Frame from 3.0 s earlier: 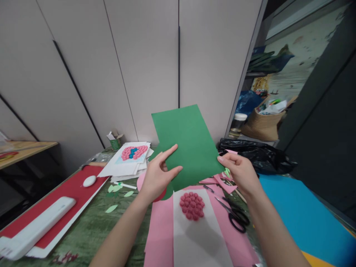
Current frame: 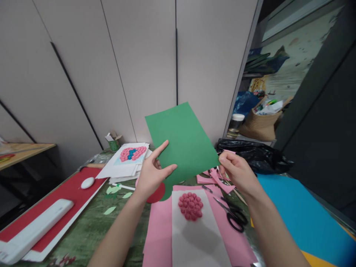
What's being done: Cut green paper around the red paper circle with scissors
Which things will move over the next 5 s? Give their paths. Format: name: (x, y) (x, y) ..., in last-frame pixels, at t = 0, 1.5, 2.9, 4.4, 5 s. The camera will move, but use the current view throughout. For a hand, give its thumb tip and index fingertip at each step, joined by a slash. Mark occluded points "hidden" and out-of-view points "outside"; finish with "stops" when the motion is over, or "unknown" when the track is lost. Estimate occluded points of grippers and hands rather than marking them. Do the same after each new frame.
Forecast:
dark green paper sheet: (180, 143) (181, 185) (190, 189) (188, 213) (187, 192)
left hand: (175, 164)/(168, 142) (179, 166)/(178, 161) (186, 170)/(185, 165) (187, 176)/(190, 175) (182, 167)/(183, 165)
right hand: (218, 157)/(222, 168) (213, 176)/(205, 183) (202, 171)/(202, 166) (219, 196)/(225, 195) (201, 169)/(201, 168)

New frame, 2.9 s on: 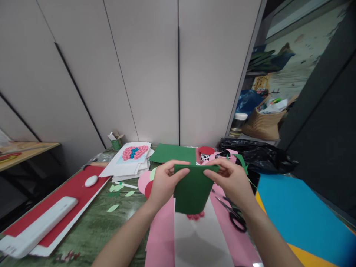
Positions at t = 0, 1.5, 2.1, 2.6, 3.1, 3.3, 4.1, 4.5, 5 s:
dark green paper sheet: (193, 188) (191, 213) (190, 191) (189, 195) (190, 197) (189, 197) (189, 195) (189, 195) (194, 194)
left hand: (188, 170)/(187, 165) (190, 176)/(193, 175) (185, 166)/(186, 164) (188, 168)/(187, 169) (188, 168)/(187, 171) (186, 166)/(184, 169) (188, 169)/(187, 171) (188, 168)/(187, 170) (183, 165)/(185, 166)
right hand: (205, 171)/(205, 166) (223, 196)/(229, 195) (204, 168)/(204, 167) (202, 170)/(202, 170) (203, 170)/(202, 171) (207, 167)/(204, 166) (205, 168)/(203, 170) (206, 167)/(204, 169) (211, 165)/(208, 165)

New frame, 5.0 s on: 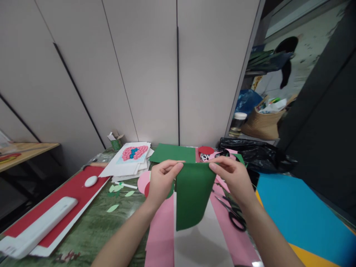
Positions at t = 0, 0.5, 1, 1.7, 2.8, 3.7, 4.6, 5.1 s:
dark green paper sheet: (193, 193) (192, 192) (193, 192) (193, 195) (191, 220) (187, 220) (192, 196) (193, 189)
left hand: (182, 164)/(184, 165) (184, 167)/(187, 168) (185, 168)/(187, 167) (185, 168)/(187, 168) (192, 171)/(189, 179) (199, 175)/(196, 181) (181, 161)/(183, 164) (178, 162)/(181, 162)
right hand: (210, 164)/(207, 164) (205, 166)/(203, 167) (206, 167)/(203, 167) (206, 167)/(204, 168) (225, 201)/(219, 186) (214, 185)/(212, 189) (220, 164)/(218, 162) (208, 162)/(209, 168)

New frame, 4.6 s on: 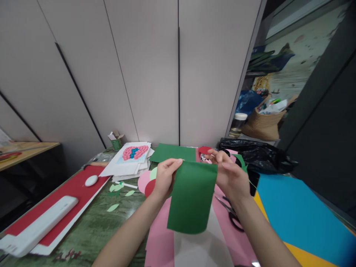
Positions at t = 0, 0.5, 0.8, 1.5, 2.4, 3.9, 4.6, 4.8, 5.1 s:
dark green paper sheet: (192, 196) (193, 189) (194, 193) (194, 187) (194, 193) (194, 197) (194, 195) (196, 186) (199, 183)
left hand: (182, 161)/(183, 164) (179, 162)/(182, 162) (178, 163)/(181, 163) (178, 165)/(181, 165) (178, 163)/(180, 162) (190, 170)/(192, 169) (194, 173)/(196, 172) (194, 174)/(196, 171) (193, 173)/(191, 162)
right hand: (220, 164)/(219, 162) (209, 163)/(210, 169) (213, 162)/(216, 173) (215, 163)/(218, 172) (210, 166)/(225, 178) (205, 172)/(202, 174) (205, 172)/(202, 174) (210, 165)/(208, 167) (214, 162)/(211, 162)

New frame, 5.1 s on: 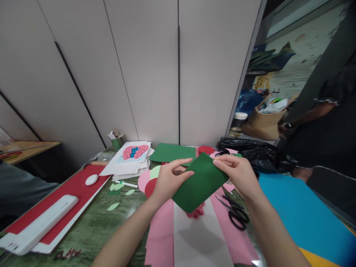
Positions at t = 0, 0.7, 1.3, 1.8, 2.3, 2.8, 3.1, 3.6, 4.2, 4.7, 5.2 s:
dark green paper sheet: (199, 182) (199, 181) (199, 181) (200, 185) (200, 185) (199, 186) (198, 185) (193, 166) (195, 170) (196, 168) (195, 165)
left hand: (193, 172)/(192, 161) (192, 173)/(192, 160) (192, 174)/(193, 162) (193, 176)/(195, 165) (193, 177)/(196, 166) (192, 177)/(196, 166) (192, 177)/(195, 163) (181, 160)/(176, 149) (183, 163)/(175, 145) (183, 162)/(175, 145) (183, 163)/(187, 160)
right hand: (214, 161)/(211, 161) (214, 160)/(212, 162) (214, 161)/(210, 162) (212, 162)/(209, 162) (212, 162)/(210, 164) (212, 161)/(210, 166) (212, 162)/(209, 165) (210, 161)/(218, 170) (212, 159)/(215, 167) stops

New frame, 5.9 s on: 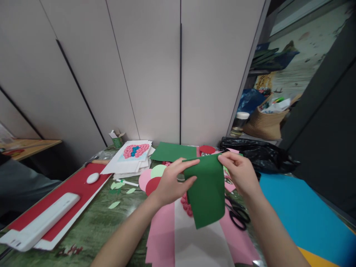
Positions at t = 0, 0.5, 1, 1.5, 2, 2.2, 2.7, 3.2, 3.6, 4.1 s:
dark green paper sheet: (205, 188) (203, 180) (201, 172) (200, 166) (200, 166) (198, 165) (198, 162) (196, 158) stops
left hand: (193, 176)/(198, 161) (190, 173)/(190, 152) (188, 171)/(186, 149) (188, 173)/(186, 147) (189, 173)/(186, 147) (188, 172)/(184, 146) (187, 169)/(189, 152) (186, 170)/(187, 149) stops
right hand: (218, 156)/(216, 161) (213, 160)/(216, 170) (212, 160)/(211, 168) (214, 158)/(213, 166) (214, 159)/(215, 167) (215, 160)/(216, 170) (213, 158)/(214, 167) stops

